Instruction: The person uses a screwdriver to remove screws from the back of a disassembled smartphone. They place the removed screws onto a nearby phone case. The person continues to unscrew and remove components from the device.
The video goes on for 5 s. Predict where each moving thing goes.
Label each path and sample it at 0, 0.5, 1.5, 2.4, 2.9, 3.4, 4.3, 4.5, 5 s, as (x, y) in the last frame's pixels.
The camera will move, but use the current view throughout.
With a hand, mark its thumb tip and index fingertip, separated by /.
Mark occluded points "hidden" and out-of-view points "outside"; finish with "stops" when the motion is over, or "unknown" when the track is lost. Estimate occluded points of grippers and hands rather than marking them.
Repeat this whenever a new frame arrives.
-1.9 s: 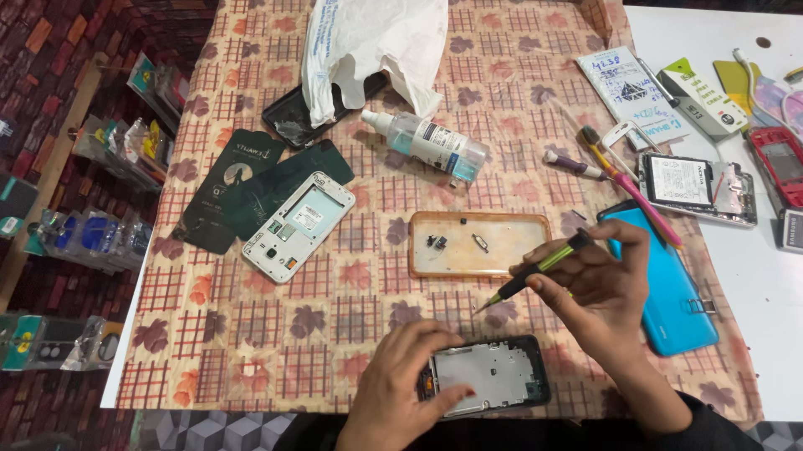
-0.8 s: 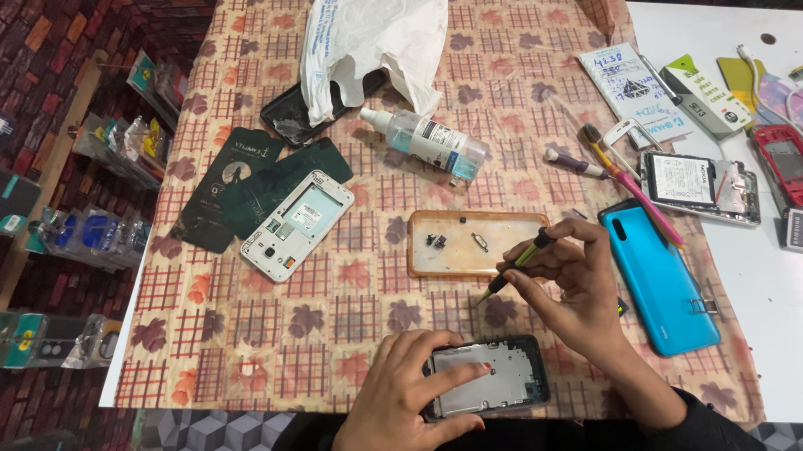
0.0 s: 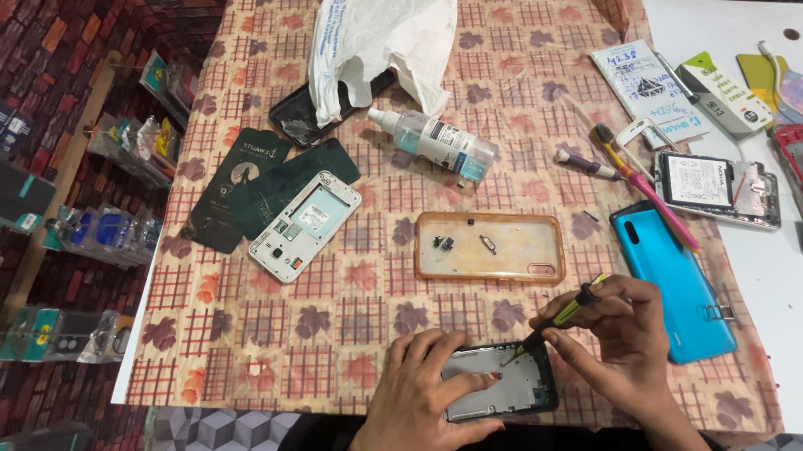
green and black screwdriver: (552, 322) (553, 321) (550, 322) (551, 325) (551, 325) (549, 349) (532, 349) (525, 358) (547, 348)
right hand: (553, 335)/(594, 288) (552, 333)/(594, 287) (551, 335)/(592, 288) (553, 338)/(593, 292) (552, 337)/(593, 291) (544, 370)/(589, 333) (517, 364)/(562, 334) (532, 376)/(539, 357) (525, 362)/(592, 335)

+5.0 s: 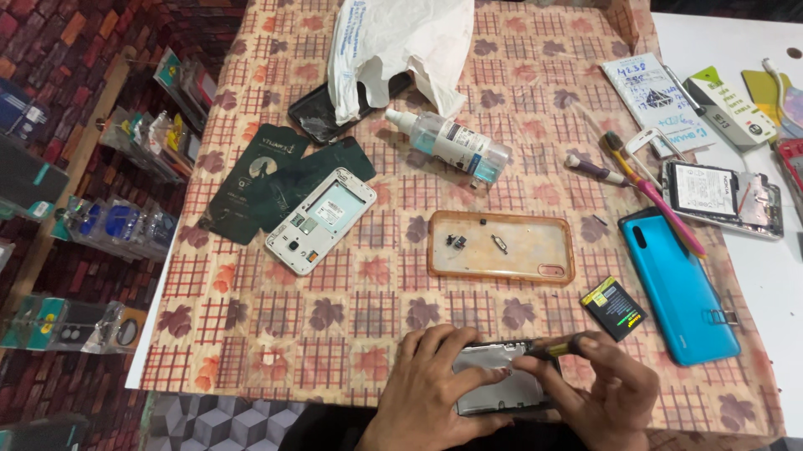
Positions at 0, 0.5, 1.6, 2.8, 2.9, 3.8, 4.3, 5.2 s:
green and black screwdriver: (551, 351) (558, 350) (559, 369) (614, 345) (614, 349) (587, 370) (603, 360) (595, 360)
left hand: (505, 428)/(492, 374) (504, 428)/(491, 376) (504, 430)/(488, 381) (491, 419)/(505, 374) (497, 418)/(505, 372) (509, 424)/(503, 388) (513, 424)/(507, 388) (514, 429)/(508, 390)
right hand: (528, 365)/(596, 339) (527, 359)/(602, 342) (563, 375)/(599, 353) (590, 351)/(674, 332) (590, 355)/(675, 334) (565, 379)/(644, 354) (581, 365)/(658, 352) (560, 373)/(644, 357)

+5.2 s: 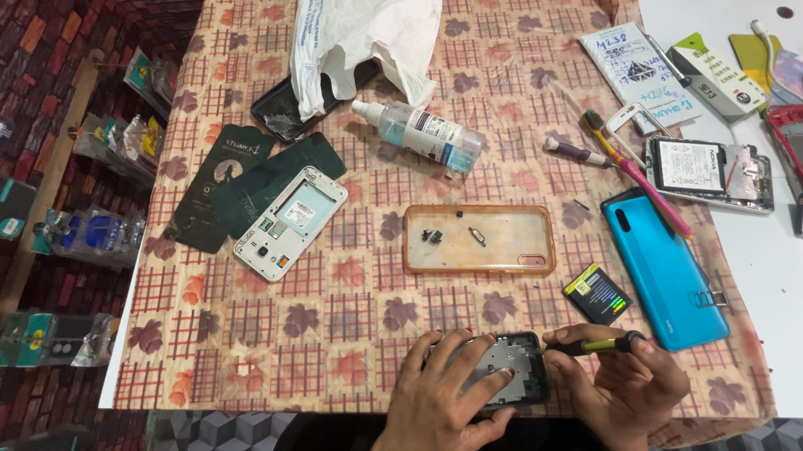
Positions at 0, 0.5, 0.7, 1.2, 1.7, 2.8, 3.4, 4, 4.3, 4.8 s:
green and black screwdriver: (585, 346) (558, 339) (560, 348) (578, 341) (560, 327) (565, 334) (561, 330) (589, 326) stops
left hand: (508, 417)/(501, 379) (511, 418)/(502, 380) (509, 420)/(501, 381) (509, 417)/(504, 377) (507, 413)/(508, 366) stops
right hand: (551, 359)/(633, 341) (550, 356)/(584, 329) (565, 371)/(584, 342) (541, 350)/(638, 326) (559, 352)/(594, 315) (532, 340)/(617, 315) (548, 351)/(596, 323) (568, 334)/(640, 304) (565, 337)/(634, 307) (560, 338)/(631, 310)

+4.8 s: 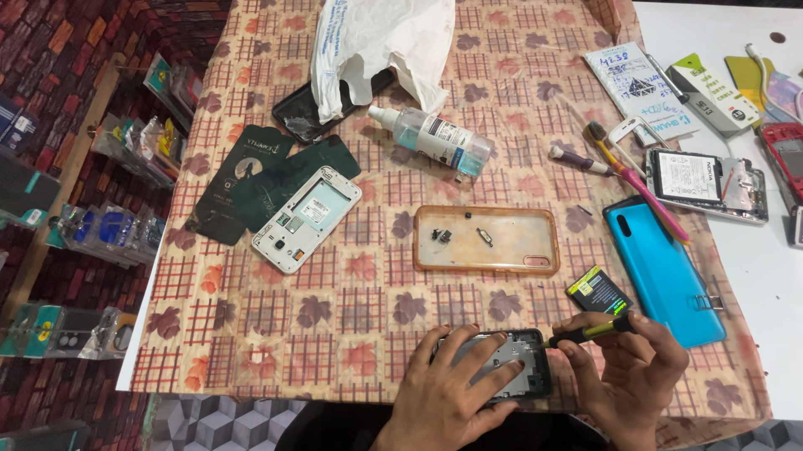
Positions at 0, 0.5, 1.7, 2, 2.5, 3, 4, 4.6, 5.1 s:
green and black screwdriver: (586, 333) (580, 337) (592, 331) (592, 333) (590, 335) (573, 338) (530, 316) (590, 315) (602, 339)
left hand: (512, 412)/(513, 366) (512, 411)/(512, 367) (513, 412)/(513, 368) (513, 412)/(513, 368) (512, 412)/(512, 368) (510, 416)/(509, 372) (513, 412)/(510, 370) (510, 419)/(483, 396) (509, 409)/(495, 368)
right hand: (562, 343)/(631, 315) (566, 348)/(622, 320) (583, 345)/(641, 308) (581, 348)/(640, 314) (583, 350)/(642, 316) (569, 351)/(620, 322) (545, 336)/(532, 306) (591, 317)/(703, 272) (604, 340)/(667, 335)

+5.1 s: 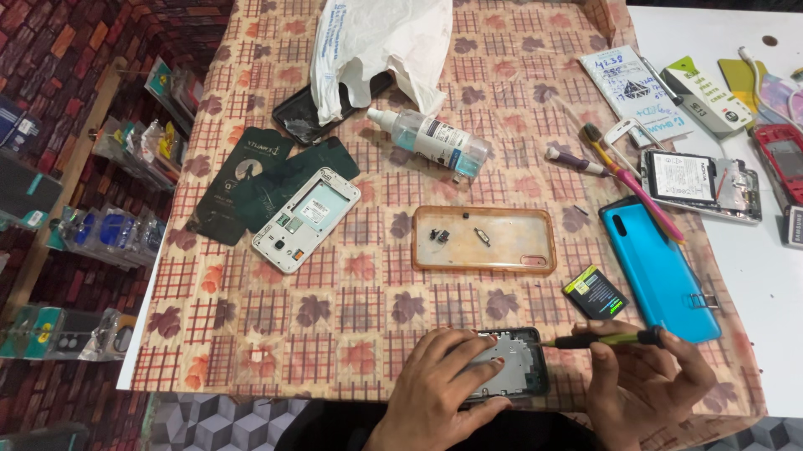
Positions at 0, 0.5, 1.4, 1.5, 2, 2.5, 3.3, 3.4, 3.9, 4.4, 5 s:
green and black screwdriver: (600, 340) (605, 339) (603, 337) (602, 336) (598, 332) (596, 333) (593, 340) (596, 342) (602, 349) (601, 361) (606, 339)
left hand: (508, 409)/(494, 368) (508, 393)/(497, 364) (506, 357)/(504, 340) (508, 360)/(507, 341) (511, 355)/(505, 342) (504, 361)/(500, 349) (430, 258)/(429, 241) (432, 259)/(431, 242) (442, 335)/(430, 308) (470, 426)/(454, 326) (478, 435)/(453, 321)
right hand: (602, 340)/(664, 334) (611, 335)/(674, 337) (605, 335)/(670, 340) (605, 336)/(670, 340) (602, 332)/(668, 330) (602, 332)/(665, 327) (593, 342)/(660, 336) (594, 344)/(662, 337) (602, 351)/(666, 346) (564, 382)/(635, 338) (565, 348)/(649, 311)

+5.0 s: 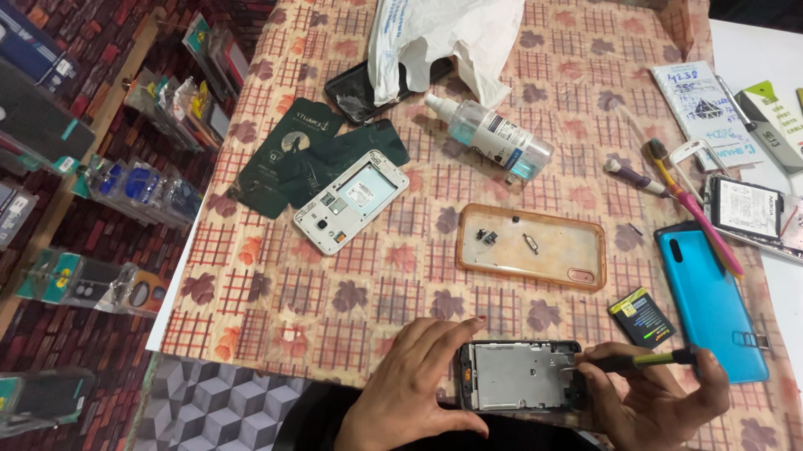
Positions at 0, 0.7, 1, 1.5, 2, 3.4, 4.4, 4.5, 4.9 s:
green and black screwdriver: (631, 362) (600, 383) (564, 395) (559, 416) (508, 337) (530, 348) (580, 249) stops
left hand: (488, 439)/(476, 322) (473, 409)/(476, 319) (475, 420)/(479, 331) (477, 425)/(482, 348) (481, 423)/(479, 324) (483, 416)/(479, 326) (486, 427)/(482, 359) (487, 429)/(484, 356) (487, 429)/(483, 350)
right hand: (584, 364)/(685, 341) (565, 367)/(562, 354) (540, 402)/(528, 376) (534, 429)/(522, 390) (490, 362)/(490, 355) (511, 366)/(505, 363) (566, 252)/(551, 249) stops

